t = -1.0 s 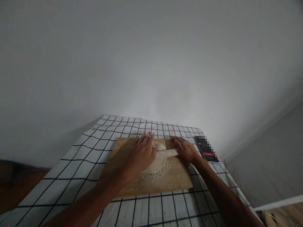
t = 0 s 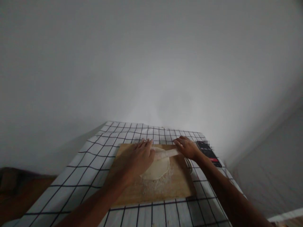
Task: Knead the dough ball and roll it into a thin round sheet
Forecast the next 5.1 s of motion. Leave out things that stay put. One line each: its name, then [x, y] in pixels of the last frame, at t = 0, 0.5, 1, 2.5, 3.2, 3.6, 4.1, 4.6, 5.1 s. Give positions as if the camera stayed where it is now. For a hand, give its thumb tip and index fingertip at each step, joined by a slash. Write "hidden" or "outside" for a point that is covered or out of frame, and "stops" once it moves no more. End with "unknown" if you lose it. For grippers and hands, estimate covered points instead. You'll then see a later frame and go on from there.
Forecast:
wooden rolling pin: [162, 154] [164, 165] [162, 157] [165, 159] [165, 161] [164, 150] [166, 158] [164, 166] [164, 148]
left hand: [151, 151]/[154, 145] [156, 158]/[158, 150] [154, 153]/[156, 144] [158, 152]/[159, 144] [158, 161]/[162, 151] [157, 146]/[158, 142] [161, 156]/[164, 145] [156, 175]/[163, 159] [155, 142]/[159, 139]
right hand: [176, 142]/[175, 146] [185, 174]/[179, 162] [179, 143]/[176, 141] [181, 150]/[176, 148] [181, 153]/[177, 151] unknown

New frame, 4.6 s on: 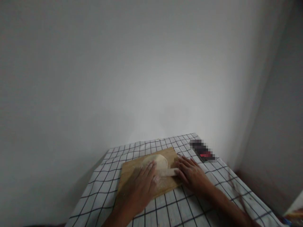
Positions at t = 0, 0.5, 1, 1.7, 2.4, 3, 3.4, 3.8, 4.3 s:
wooden rolling pin: [161, 173] [162, 157] [161, 164] [159, 183] [152, 176] [156, 172] [159, 166] [160, 167] [161, 173]
left hand: [155, 183]/[158, 167] [153, 155]/[157, 150] [154, 162]/[156, 154] [149, 191]/[151, 173] [131, 166]/[135, 161] [142, 161]/[147, 160] [151, 163]/[153, 157] [154, 166]/[153, 159] [157, 172]/[156, 160]
right hand: [178, 171]/[175, 164] [173, 144]/[173, 147] [178, 163]/[178, 163] [183, 196]/[182, 188] [171, 182]/[177, 179] [173, 167]/[177, 170] [167, 152]/[174, 159] [168, 152]/[166, 154] [177, 169]/[172, 162]

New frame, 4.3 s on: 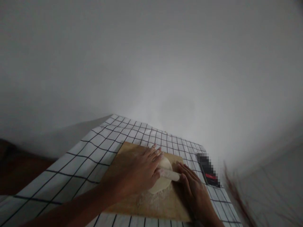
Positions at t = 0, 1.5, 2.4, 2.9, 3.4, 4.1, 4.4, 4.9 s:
wooden rolling pin: [163, 172] [163, 160] [164, 173] [160, 159] [162, 169] [163, 159] [164, 159] [158, 167]
left hand: [162, 170]/[164, 155] [158, 159]/[158, 149] [158, 173]/[163, 158] [154, 154]/[156, 148] [158, 165]/[162, 155] [158, 148]/[162, 145] [159, 145]/[164, 143] [149, 162]/[156, 153]
right hand: [183, 178]/[177, 166] [178, 146]/[175, 151] [182, 190]/[179, 173] [173, 147]/[170, 147] [183, 184]/[180, 169] [180, 159]/[177, 157] [181, 166]/[176, 163] [176, 186]/[174, 171]

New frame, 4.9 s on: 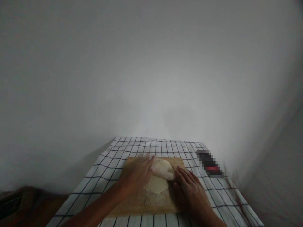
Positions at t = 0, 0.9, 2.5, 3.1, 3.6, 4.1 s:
wooden rolling pin: [160, 172] [163, 166] [166, 173] [166, 172] [166, 166] [161, 185]
left hand: [152, 169]/[156, 160] [158, 162]/[160, 155] [161, 177]/[164, 163] [161, 175]/[165, 162] [161, 163]/[162, 155] unknown
right hand: [177, 185]/[173, 171] [174, 154]/[174, 154] [184, 177]/[179, 170] [181, 167]/[178, 160] [178, 158]/[175, 157] [186, 214]/[179, 193]

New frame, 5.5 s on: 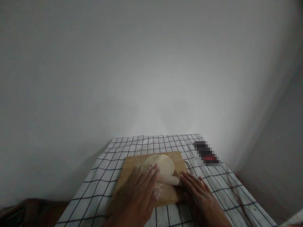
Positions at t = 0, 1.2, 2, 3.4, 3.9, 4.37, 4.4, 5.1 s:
wooden rolling pin: [162, 178] [167, 168] [159, 158] [162, 158] [163, 160] [161, 175] [161, 176] [162, 154]
left hand: [157, 192]/[162, 173] [163, 155]/[165, 148] unknown
right hand: [188, 193]/[180, 176] [180, 179]/[174, 167] [169, 147]/[168, 147] [173, 150]/[171, 148] [175, 154]/[172, 152] [185, 199]/[176, 181] [184, 197]/[176, 179] [169, 135]/[169, 141]

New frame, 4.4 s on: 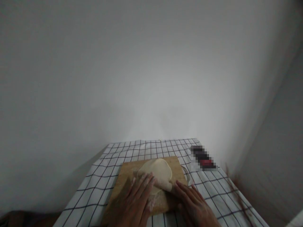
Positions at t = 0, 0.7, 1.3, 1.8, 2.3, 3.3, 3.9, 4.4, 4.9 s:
wooden rolling pin: [158, 182] [160, 159] [161, 166] [159, 173] [158, 159] [159, 167] [162, 162] [156, 175] [158, 159]
left hand: [150, 201]/[157, 181] [151, 157]/[152, 153] [156, 167]/[157, 157] [154, 190]/[158, 172] [149, 157]/[152, 156] [152, 169]/[155, 161] [153, 156]/[158, 154] [147, 187]/[153, 171] [146, 161]/[152, 157]
right hand: [181, 204]/[173, 185] [166, 140]/[167, 146] [175, 158]/[172, 158] [176, 174]/[171, 165] [165, 147]/[166, 150] [174, 165]/[172, 164] [175, 160]/[173, 160] [174, 177]/[172, 170] [165, 147]/[168, 148]

